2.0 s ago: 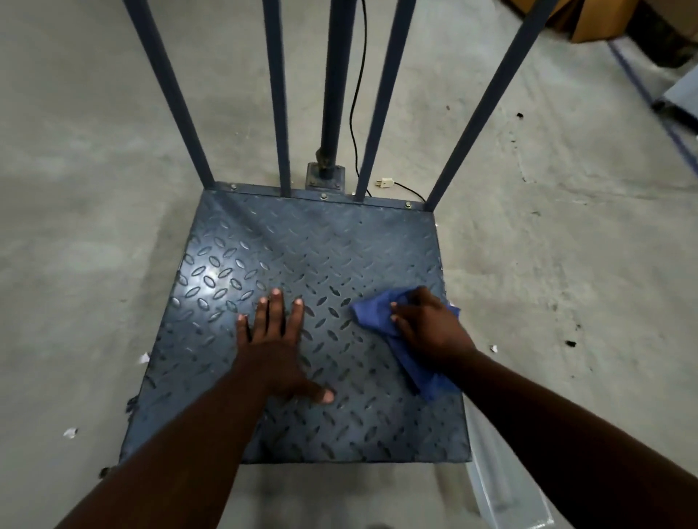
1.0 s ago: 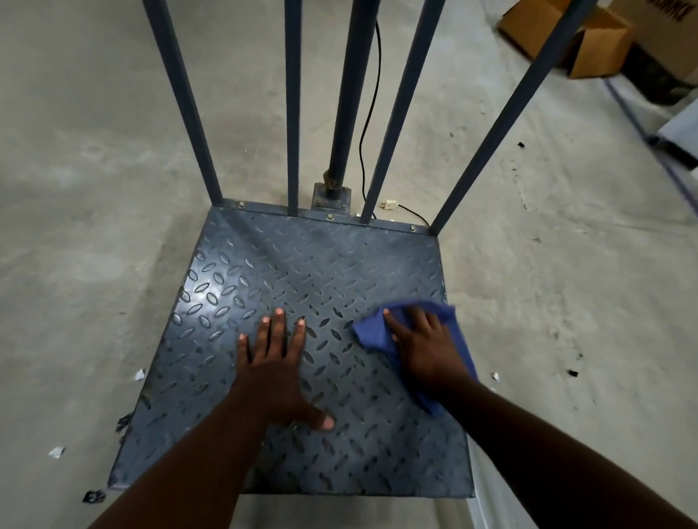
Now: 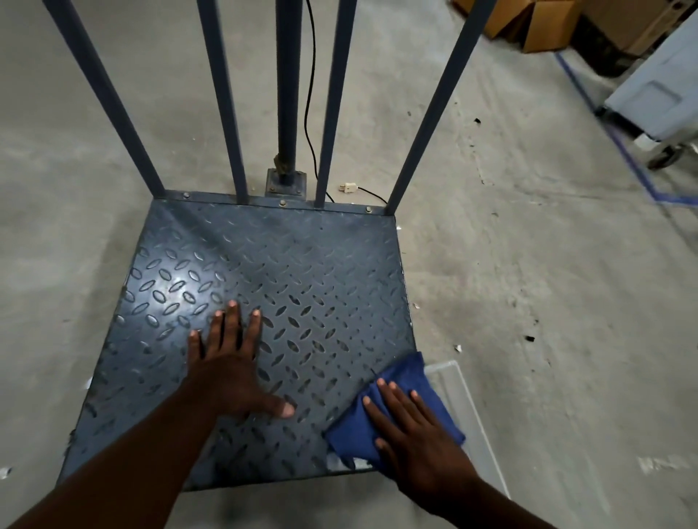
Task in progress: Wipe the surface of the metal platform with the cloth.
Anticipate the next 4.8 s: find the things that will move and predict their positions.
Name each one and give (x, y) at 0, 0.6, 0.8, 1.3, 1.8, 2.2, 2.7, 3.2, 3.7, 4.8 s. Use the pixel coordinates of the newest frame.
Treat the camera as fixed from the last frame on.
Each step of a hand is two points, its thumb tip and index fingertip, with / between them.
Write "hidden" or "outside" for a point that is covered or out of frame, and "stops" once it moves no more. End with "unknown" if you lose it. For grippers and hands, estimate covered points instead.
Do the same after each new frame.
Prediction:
blue cloth: (395, 419) (351, 385) (383, 369) (370, 387) (368, 392) (365, 328) (342, 309) (322, 291) (352, 278) (382, 348)
left hand: (300, 408)/(253, 303) (286, 417)/(259, 340) (295, 409)/(252, 326) (275, 421)/(238, 308) unknown
right hand: (379, 438)/(372, 396) (303, 427)/(306, 382) (350, 400)/(356, 346) (334, 431)/(336, 357) (336, 423)/(325, 400) (331, 346)/(332, 302) (294, 318)/(298, 276) (282, 304)/(281, 270) (308, 266)/(322, 243) (380, 341)/(384, 321)

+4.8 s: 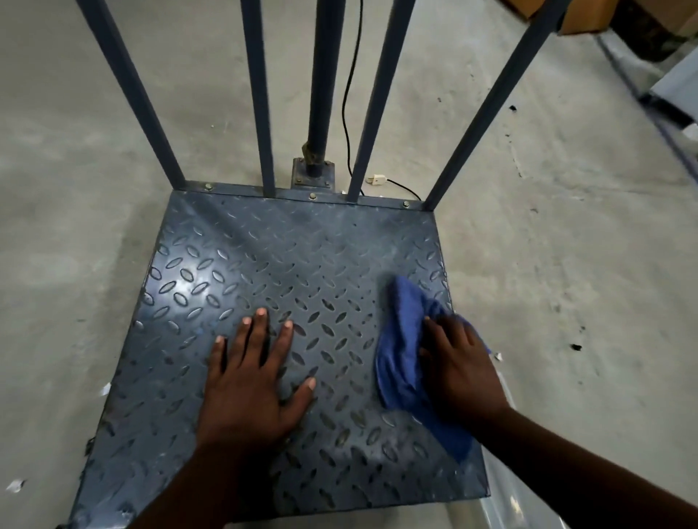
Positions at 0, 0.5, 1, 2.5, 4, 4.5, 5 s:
blue cloth: (423, 360) (297, 313) (217, 338) (182, 305) (168, 318) (157, 336) (146, 354)
left hand: (310, 378)/(284, 319) (276, 363)/(242, 320) (220, 341)/(224, 293) (205, 322)/(150, 257) (186, 335)/(155, 309) unknown
right hand: (422, 352)/(425, 329) (320, 302)/(334, 268) (267, 350)/(261, 306) (302, 363)/(264, 281) (295, 351)/(265, 283) stops

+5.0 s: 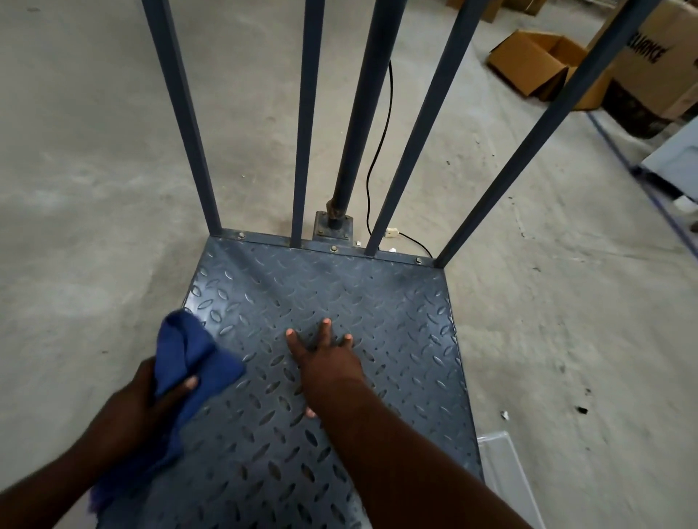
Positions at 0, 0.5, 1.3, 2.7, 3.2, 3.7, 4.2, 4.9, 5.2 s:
blue cloth: (174, 393) (215, 302) (213, 437) (167, 501) (203, 502) (265, 503) (219, 359) (182, 450) (217, 405)
left hand: (205, 378)/(174, 365) (233, 303)/(200, 269) (260, 466)/(270, 403) outside unknown
right hand: (317, 396)/(290, 331) (309, 395)/(289, 330) (313, 392)/(298, 332) (317, 384)/(299, 329) (319, 385)/(301, 330) (315, 384)/(304, 330) (317, 389)/(302, 330) (320, 389)/(314, 327) (319, 386)/(315, 326)

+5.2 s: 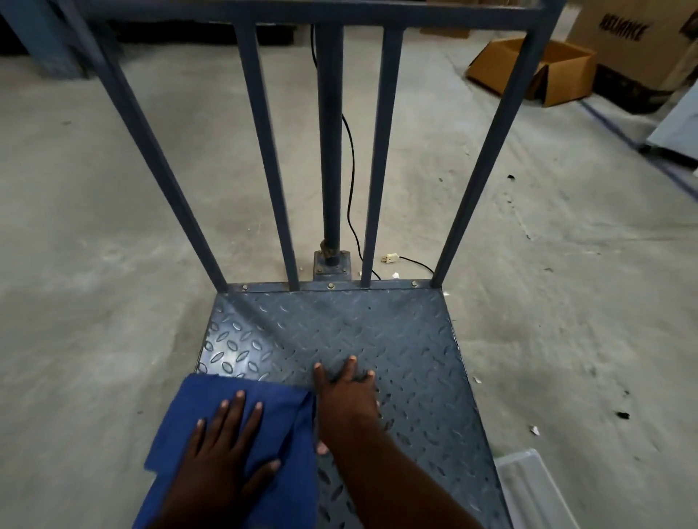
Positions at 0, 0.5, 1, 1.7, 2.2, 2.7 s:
blue cloth: (234, 453) (237, 447) (220, 462) (218, 489) (229, 408) (222, 440)
left hand: (271, 459)/(255, 401) (285, 460)/(287, 408) (232, 465)/(228, 424) (196, 480)/(243, 458) (239, 411)/(208, 375) (255, 456)/(246, 411)
right hand: (329, 422)/(319, 363) (325, 420)/(323, 361) (327, 449)/(325, 360) stops

